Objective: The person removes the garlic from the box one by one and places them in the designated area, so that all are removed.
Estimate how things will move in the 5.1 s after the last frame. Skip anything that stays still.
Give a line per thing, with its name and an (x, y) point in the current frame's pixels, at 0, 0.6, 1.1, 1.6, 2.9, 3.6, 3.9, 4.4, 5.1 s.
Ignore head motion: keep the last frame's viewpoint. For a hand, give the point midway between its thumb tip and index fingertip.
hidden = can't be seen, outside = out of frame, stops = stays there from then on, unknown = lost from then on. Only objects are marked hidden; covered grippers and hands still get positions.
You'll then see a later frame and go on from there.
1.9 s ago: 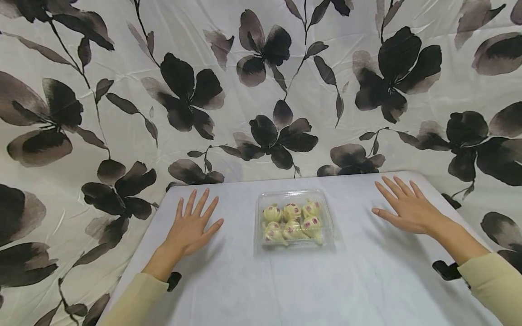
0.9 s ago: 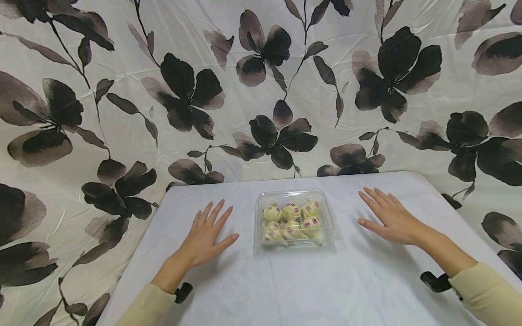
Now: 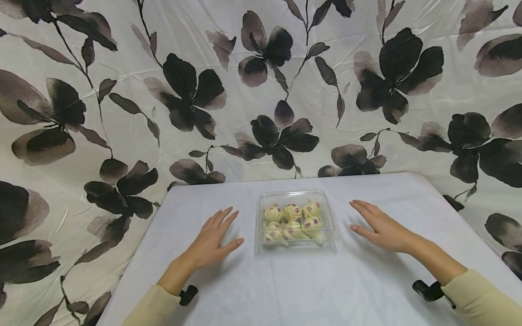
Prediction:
left hand: (234, 224) (238, 226) (242, 228) (246, 232) (251, 239) stops
right hand: (341, 213) (336, 219) (334, 225) (330, 231) (329, 236) (327, 239) stops

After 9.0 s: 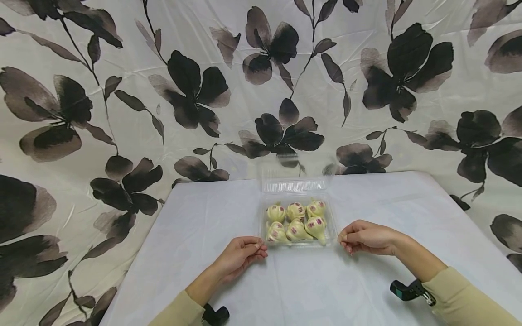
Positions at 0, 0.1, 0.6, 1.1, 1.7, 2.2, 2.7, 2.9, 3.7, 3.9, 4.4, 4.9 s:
left hand: (258, 244) (257, 245) (256, 245) (253, 230) (262, 222) (265, 222) (266, 222) unknown
right hand: (332, 242) (332, 243) (332, 244) (332, 227) (324, 213) (314, 210) (308, 211) (308, 213) (306, 213) (305, 213) (309, 209) (309, 202)

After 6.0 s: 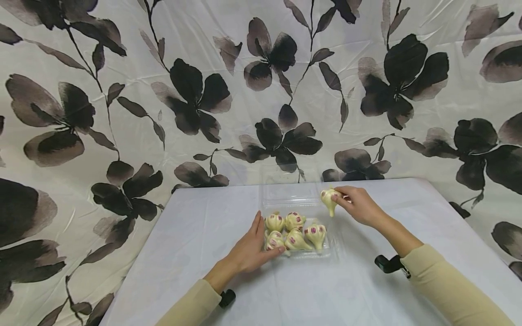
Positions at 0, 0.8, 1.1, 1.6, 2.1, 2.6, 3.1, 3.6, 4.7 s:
garlic bulb with purple marks: (330, 198) (341, 195) (344, 193) (350, 193) stops
right hand: (323, 193) (334, 189) (338, 187) (343, 186) (343, 187) (344, 188) (347, 189) (348, 192) (322, 214)

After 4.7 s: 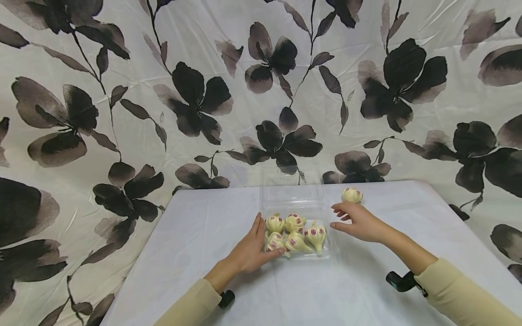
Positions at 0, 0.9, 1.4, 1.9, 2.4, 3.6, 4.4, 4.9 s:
garlic bulb with purple marks: (316, 235) (313, 235) (311, 234) (311, 232) (316, 224) (344, 205) (366, 195) (375, 193)
right hand: (322, 216) (303, 237) (305, 238) (304, 234) (306, 222) (337, 203) (357, 192) (365, 190)

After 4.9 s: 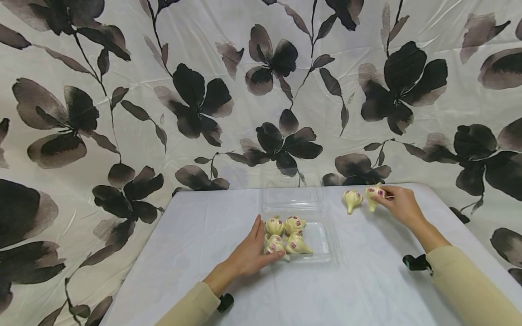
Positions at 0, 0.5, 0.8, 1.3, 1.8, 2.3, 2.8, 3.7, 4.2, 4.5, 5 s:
right hand: (366, 193) (368, 193) (367, 194) (368, 196) (371, 196) (377, 197) (368, 199) (337, 211) (312, 221) (300, 224) (288, 225)

